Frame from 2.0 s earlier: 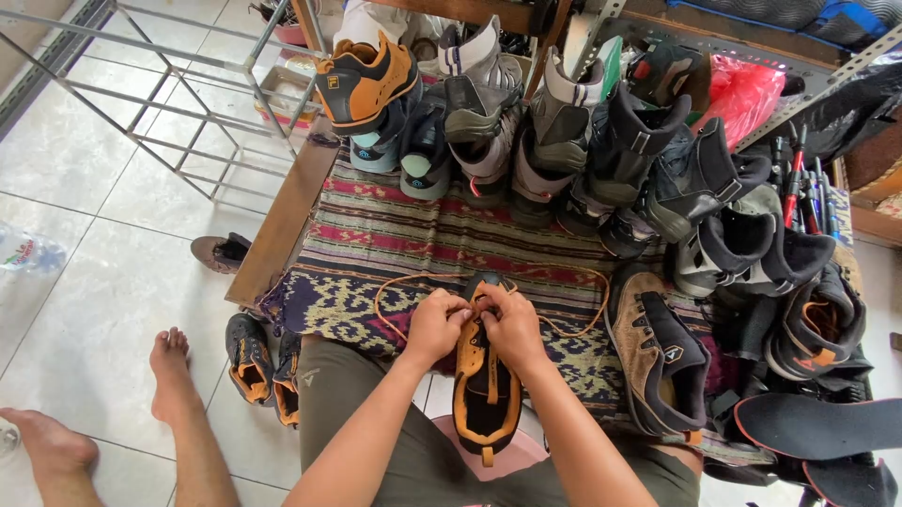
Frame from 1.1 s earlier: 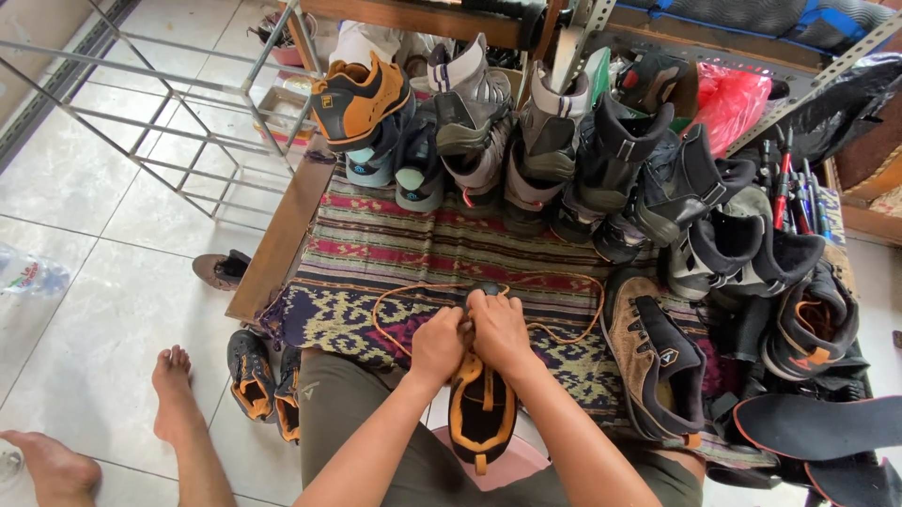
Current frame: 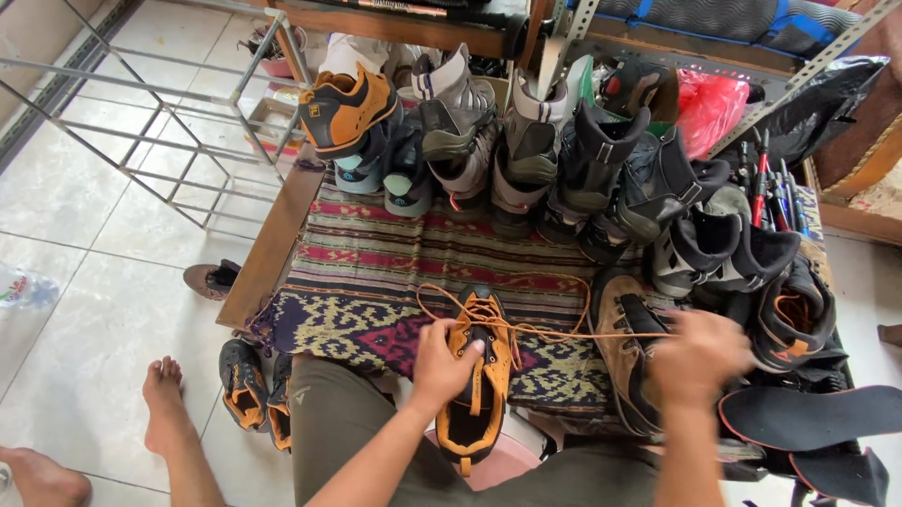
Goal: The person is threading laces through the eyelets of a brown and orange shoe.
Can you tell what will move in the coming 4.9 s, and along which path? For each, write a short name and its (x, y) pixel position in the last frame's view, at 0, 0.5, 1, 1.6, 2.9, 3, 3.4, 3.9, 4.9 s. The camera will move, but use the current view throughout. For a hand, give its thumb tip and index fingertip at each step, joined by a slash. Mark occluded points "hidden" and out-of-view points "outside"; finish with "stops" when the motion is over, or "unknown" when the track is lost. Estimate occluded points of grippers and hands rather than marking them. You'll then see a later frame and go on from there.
left hand: (480, 342)/(458, 327) (472, 346)/(453, 324) (472, 346)/(453, 324) (469, 345)/(449, 323) (515, 345)/(483, 347) (503, 338)/(486, 344) (504, 340)/(488, 344) (462, 325)/(463, 332) (509, 348)/(511, 308)
right hand: (689, 344)/(675, 317) (492, 325)/(497, 333) (580, 309)/(565, 288) (577, 347)/(567, 341) (514, 341)/(513, 343) (515, 340)/(514, 342) (515, 336)/(517, 341) (517, 335)/(519, 341) (517, 345)/(515, 337)

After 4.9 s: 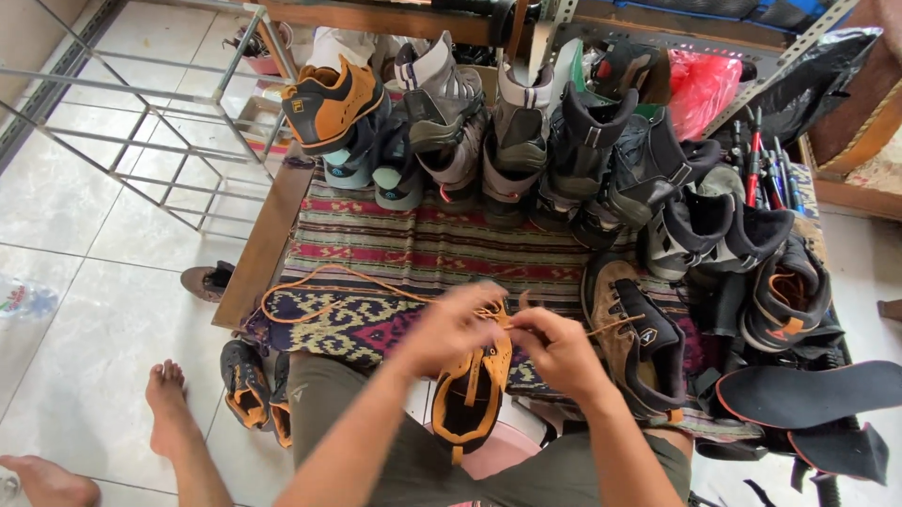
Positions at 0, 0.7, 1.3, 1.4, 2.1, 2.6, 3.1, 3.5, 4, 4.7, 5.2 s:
left hand: (503, 336)/(504, 296) (559, 387)/(566, 346) (505, 350)/(502, 355) (512, 353)/(512, 353) (482, 333)/(485, 333) (491, 336)/(495, 331) (493, 337)/(494, 329) (488, 336)/(488, 335) (467, 304)/(476, 312) (503, 318)/(479, 277) (496, 346)/(477, 306)
right hand: (512, 333)/(510, 325) (557, 317)/(556, 304) (555, 335)/(558, 320) (511, 352)/(505, 329) (515, 327)/(509, 330) (516, 328)/(511, 336) (515, 328)/(513, 338) (500, 329)/(502, 330) (480, 326)/(481, 329) (501, 310)/(490, 316) (586, 275)/(615, 269)

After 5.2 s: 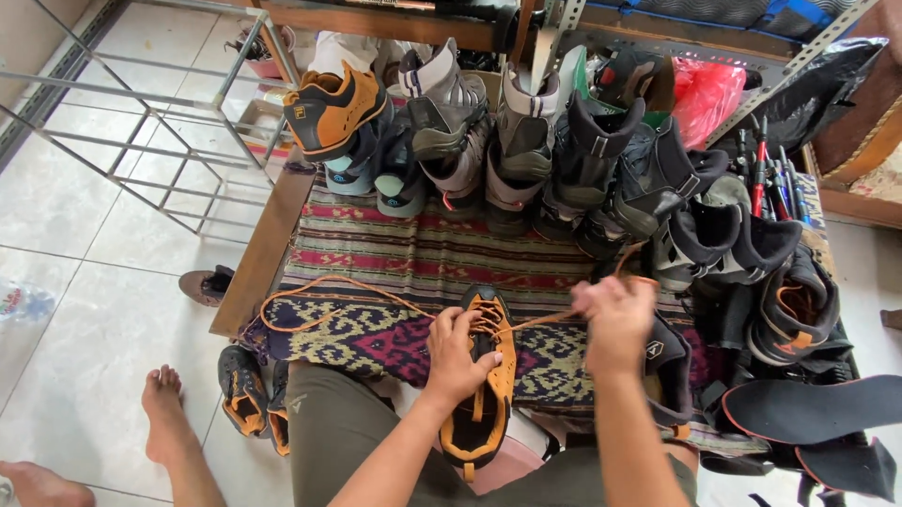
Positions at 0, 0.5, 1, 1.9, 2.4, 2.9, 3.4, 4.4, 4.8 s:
left hand: (499, 359)/(480, 316) (489, 355)/(474, 314) (481, 338)/(471, 314) (480, 317)/(481, 302) (476, 329)/(479, 330) (458, 329)/(457, 332) (460, 328)/(458, 335) (464, 332)/(462, 332) (478, 348)/(449, 328)
right hand: (591, 287)/(621, 282) (486, 344)/(489, 349) (506, 351)/(502, 345) (510, 347)/(497, 340) (486, 332)/(478, 323) (481, 346)/(494, 320) (476, 347)/(493, 325) (474, 340)/(476, 340) (477, 347)/(475, 350)

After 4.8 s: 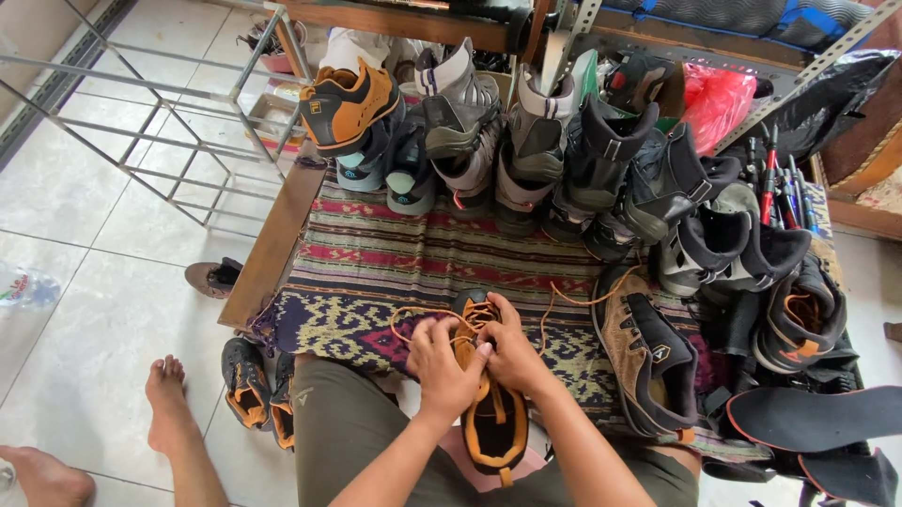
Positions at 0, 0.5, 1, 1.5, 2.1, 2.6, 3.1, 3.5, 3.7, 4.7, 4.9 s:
orange shoelace: (479, 315) (486, 321) (489, 328) (487, 327) (489, 327) (500, 326) (504, 325) (508, 327) (513, 330) (507, 325) (505, 322)
left hand: (484, 346)/(456, 325) (490, 365)/(450, 320) (492, 363)/(463, 320) (492, 367)/(448, 310) (493, 364)/(449, 307) (495, 366)/(476, 319) (513, 348)/(516, 335) (512, 333)/(500, 334) (514, 335)/(506, 338) (397, 284)/(384, 260) (342, 283)/(320, 271)
right hand: (482, 346)/(481, 348) (500, 345)/(504, 353) (559, 336)/(555, 321) (579, 348)/(585, 352) (516, 353)/(523, 357) (573, 363)/(564, 331) (531, 348)/(535, 359) (544, 353)/(541, 351) (539, 356)/(535, 355) (549, 358)/(540, 352) (553, 354)/(550, 349)

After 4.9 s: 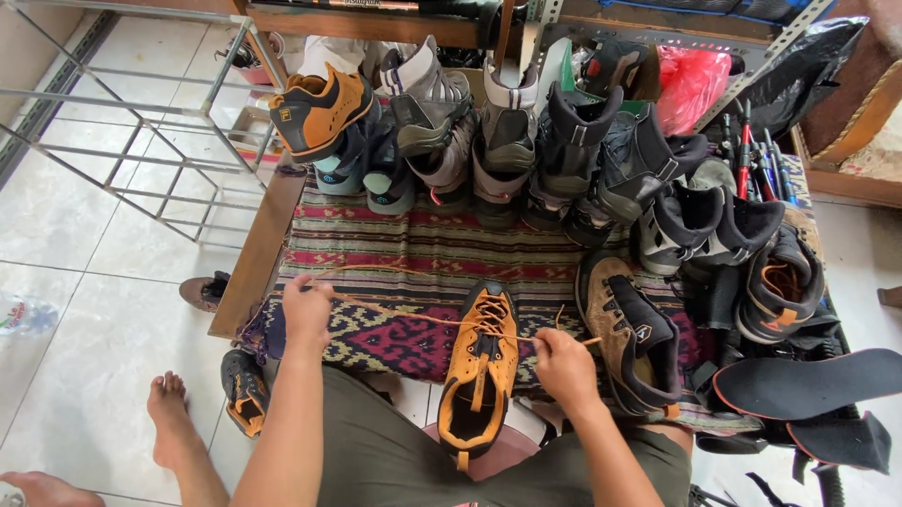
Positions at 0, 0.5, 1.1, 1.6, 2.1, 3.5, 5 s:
left hand: (327, 286)/(305, 277) (516, 331)/(527, 334) (567, 380)/(580, 358) (514, 343)/(519, 354) (492, 354)/(494, 349) (499, 332)/(502, 329) (500, 372)/(475, 306)
right hand: (538, 342)/(535, 337) (573, 354)/(561, 342) (593, 322)/(583, 306) (508, 362)/(501, 331) (523, 348)/(521, 345) (523, 295)/(516, 293) (493, 332)/(501, 332)

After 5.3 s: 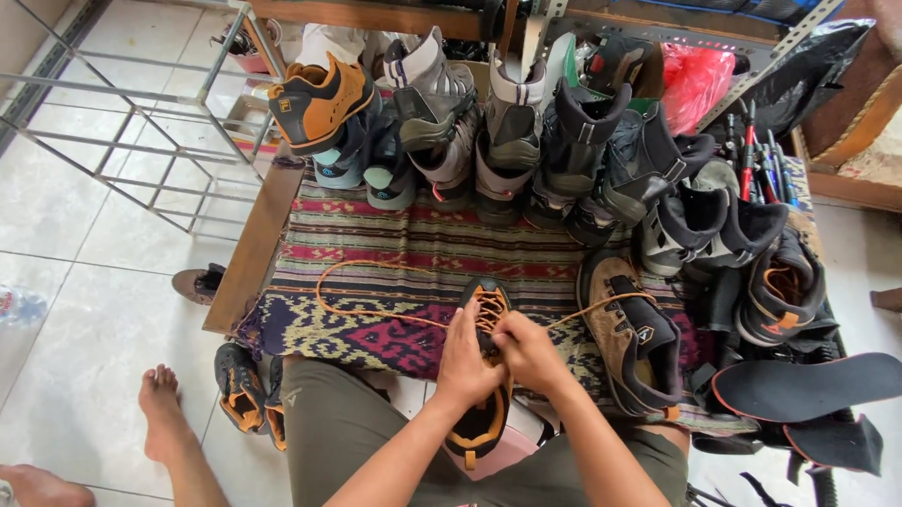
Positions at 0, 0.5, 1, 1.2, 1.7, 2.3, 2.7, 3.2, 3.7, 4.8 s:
left hand: (498, 367)/(474, 301) (465, 338)/(459, 324) (413, 292)/(412, 275) (393, 300)/(389, 285) (490, 333)/(487, 332) (453, 340)/(454, 340) (456, 337)/(454, 339) (448, 333)/(453, 338) (463, 339)/(462, 341) (479, 360)/(461, 340)
right hand: (493, 336)/(494, 336) (501, 350)/(498, 346) (525, 349)/(511, 352) (574, 344)/(566, 343) (504, 339)/(494, 334) (484, 335)/(486, 332) (478, 339)/(480, 336) (477, 339)/(473, 334) (472, 339)/(471, 334) (539, 319)/(535, 315)

